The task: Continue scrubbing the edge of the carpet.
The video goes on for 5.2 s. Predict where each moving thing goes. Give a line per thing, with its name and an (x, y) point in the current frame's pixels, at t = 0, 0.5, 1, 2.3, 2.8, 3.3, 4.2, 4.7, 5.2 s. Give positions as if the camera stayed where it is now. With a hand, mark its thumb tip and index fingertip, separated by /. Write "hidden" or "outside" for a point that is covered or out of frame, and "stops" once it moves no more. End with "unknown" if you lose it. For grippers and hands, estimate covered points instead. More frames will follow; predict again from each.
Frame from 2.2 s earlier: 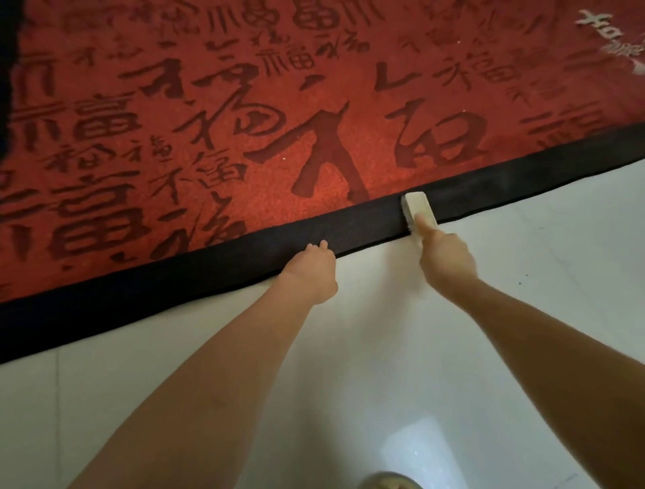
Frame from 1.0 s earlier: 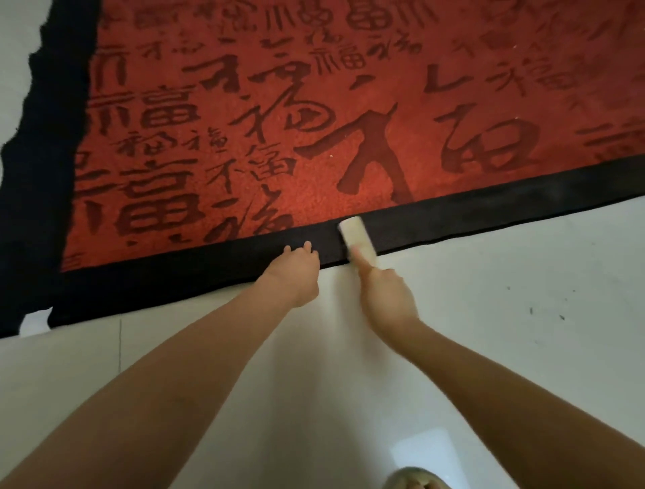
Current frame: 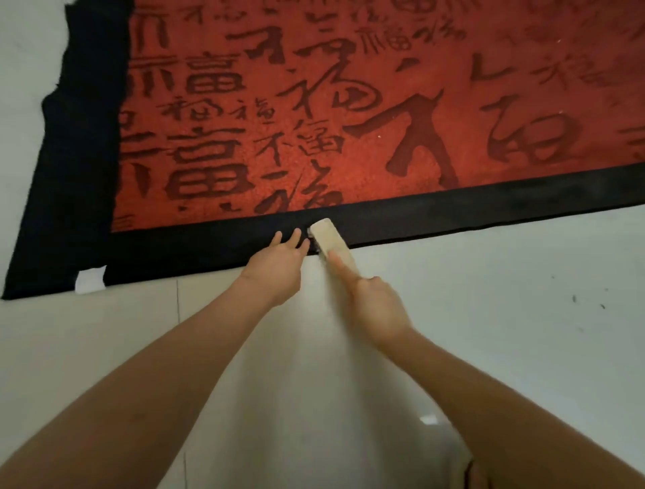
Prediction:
cream scrubbing brush: (336, 249) (395, 224) (342, 242) (245, 259) (211, 252) (99, 292) (74, 285) (25, 291) (52, 295)
left hand: (283, 265)/(304, 233) (247, 275)/(255, 247) (261, 271)/(258, 279) (210, 273)/(212, 243) (100, 287)/(100, 261) (93, 342)/(78, 342) (92, 328)/(86, 332) (90, 328)/(85, 332) (89, 314)/(93, 322)
right hand: (360, 292)/(333, 244) (401, 255)/(390, 214) (351, 281)/(335, 229) (275, 297)/(244, 251) (242, 289)/(208, 241) (150, 315)/(79, 283) (106, 283)/(62, 293) (55, 288)/(23, 298) (79, 297)/(40, 305)

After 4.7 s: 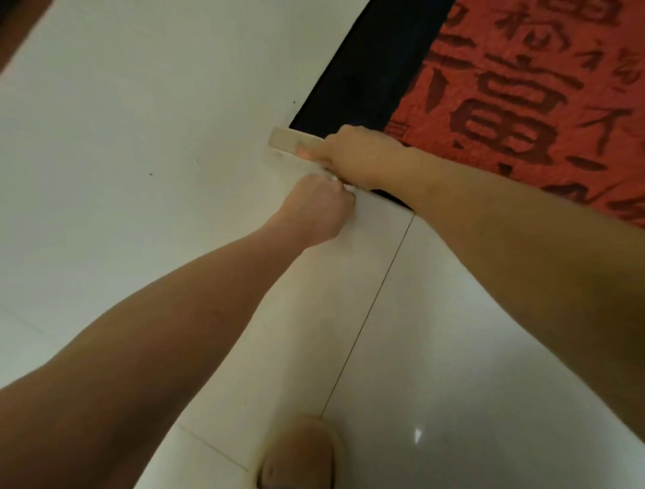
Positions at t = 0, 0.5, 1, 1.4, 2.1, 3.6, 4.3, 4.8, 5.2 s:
cream scrubbing brush: (310, 147) (329, 164) (412, 204) (475, 231) (500, 251) outside outside outside outside
left hand: (332, 209)/(327, 209) (341, 198)/(333, 204) (333, 202)/(331, 203) (362, 204)/(389, 172) (422, 233)/(447, 196) (572, 296)/(577, 267) outside outside outside
right hand: (332, 159)/(303, 151) (345, 179)/(314, 166) (440, 218)/(402, 194) (499, 249)/(471, 219) (518, 268)/(491, 239) outside outside outside outside

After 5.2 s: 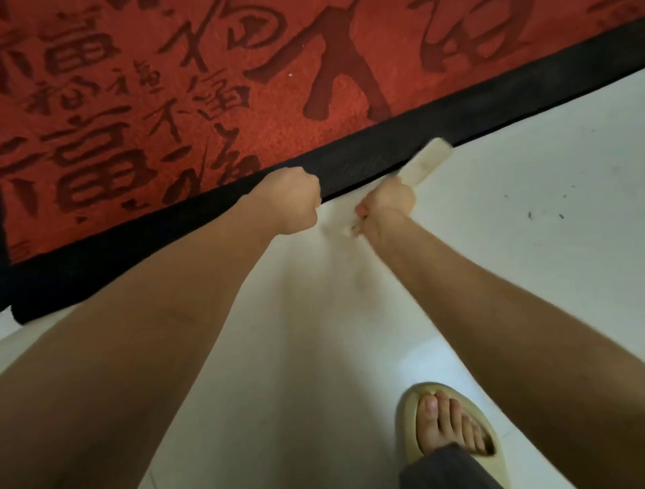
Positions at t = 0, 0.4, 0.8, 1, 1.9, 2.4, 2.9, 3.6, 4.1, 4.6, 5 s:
cream scrubbing brush: (413, 173) (408, 172) (447, 152) (459, 150) (516, 132) (497, 129) (547, 108) (584, 79) (618, 77) (641, 72) (637, 54)
left hand: (300, 200)/(306, 210) (304, 203)/(305, 209) (371, 182)/(379, 175) (365, 174)/(374, 178) (434, 140)/(456, 124) (440, 141)/(437, 143) (486, 129)/(499, 115) (514, 110)/(512, 112) (514, 111)/(520, 107) (512, 113)/(509, 117) (496, 123)/(492, 128)
right hand: (384, 191)/(374, 188) (396, 185)/(387, 194) (424, 161)/(406, 174) (449, 161)/(428, 176) (500, 143)/(486, 153) (483, 142)/(482, 149) (533, 121)/(537, 124) (564, 94)/(578, 91) (609, 83)/(593, 91) (625, 94)/(621, 89) (632, 69)/(624, 67)

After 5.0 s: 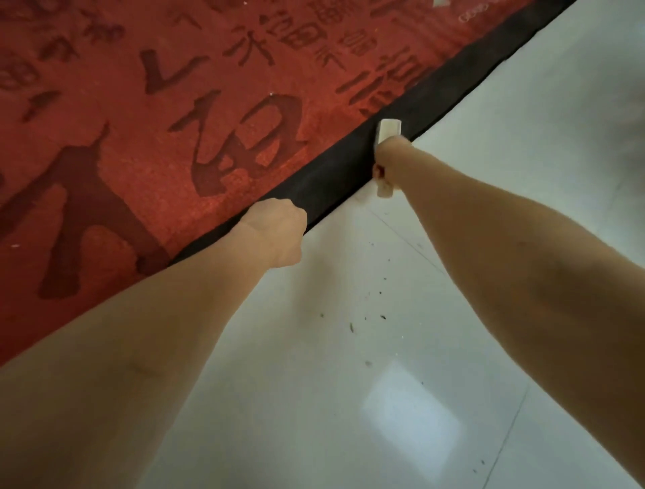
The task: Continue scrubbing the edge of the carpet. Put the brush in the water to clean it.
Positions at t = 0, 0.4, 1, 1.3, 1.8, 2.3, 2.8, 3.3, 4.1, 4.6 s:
cream scrubbing brush: (387, 144) (398, 142) (310, 194) (243, 247) (172, 302) outside hidden hidden hidden hidden
left hand: (285, 238)/(290, 236) (283, 237)/(288, 237) (255, 263)/(258, 261) (186, 329)/(202, 285) (60, 433)/(83, 388) outside unknown
right hand: (391, 155)/(381, 157) (406, 165)/(402, 141) (337, 207)/(314, 177) (283, 264)/(245, 229) (193, 322)/(176, 293) outside unknown

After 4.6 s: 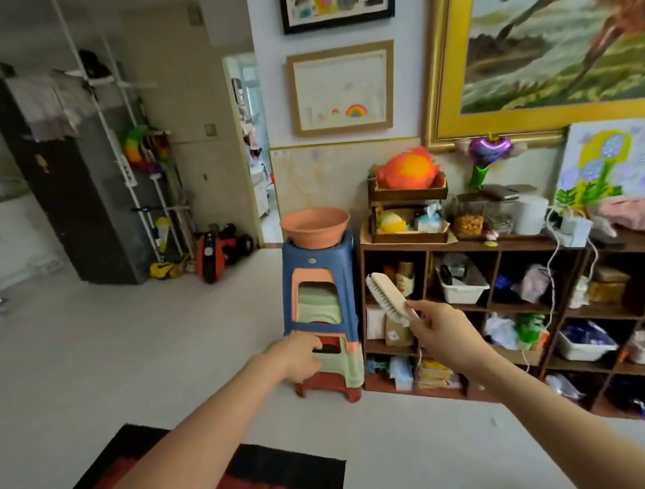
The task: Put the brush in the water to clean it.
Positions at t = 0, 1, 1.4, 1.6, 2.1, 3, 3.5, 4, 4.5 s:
cream scrubbing brush: (401, 310) (321, 214) (315, 226) (317, 227) (317, 201) (300, 219) outside hidden hidden
left hand: (320, 360)/(322, 359) (300, 227)/(297, 236) (302, 230)/(301, 233) (303, 228)/(301, 234) (304, 231)/(307, 228) (293, 248)/(282, 254) outside unknown
right hand: (412, 314)/(402, 297) (331, 214)/(323, 213) (318, 225)/(317, 229) (323, 223)/(319, 230) (319, 201)/(314, 201) (301, 216)/(299, 220) outside unknown

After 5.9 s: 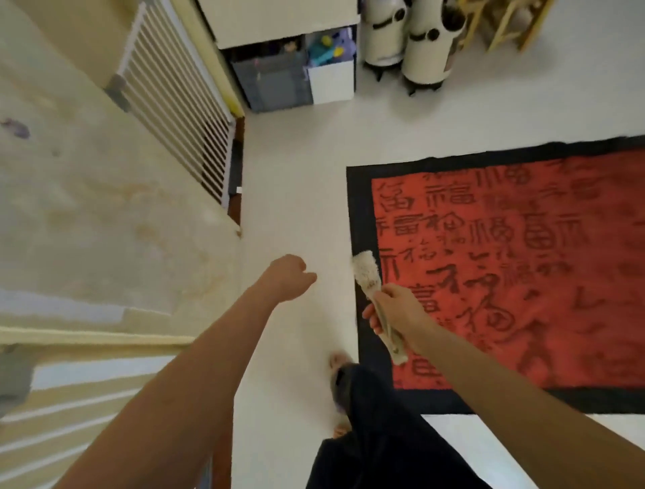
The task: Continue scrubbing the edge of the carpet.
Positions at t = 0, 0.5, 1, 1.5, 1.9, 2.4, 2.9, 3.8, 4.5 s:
cream scrubbing brush: (376, 295) (359, 235) (354, 205) (365, 198) (367, 219) (374, 258) (369, 255) (382, 338) (375, 351)
left hand: (314, 272)/(301, 268) (321, 211)/(320, 209) (336, 206)/(337, 204) (359, 212)/(357, 201) (362, 219)/(359, 207) (370, 252)/(371, 234) (363, 250)/(362, 230) (364, 291)/(379, 261) (369, 315)/(387, 284)
right hand: (380, 298)/(370, 301) (363, 236)/(355, 239) (355, 209)/(359, 209) (368, 206)/(368, 198) (370, 230)/(370, 217) (370, 270)/(377, 257) (366, 267)/(372, 253) (369, 346)/(383, 339) (362, 353)/(380, 349)

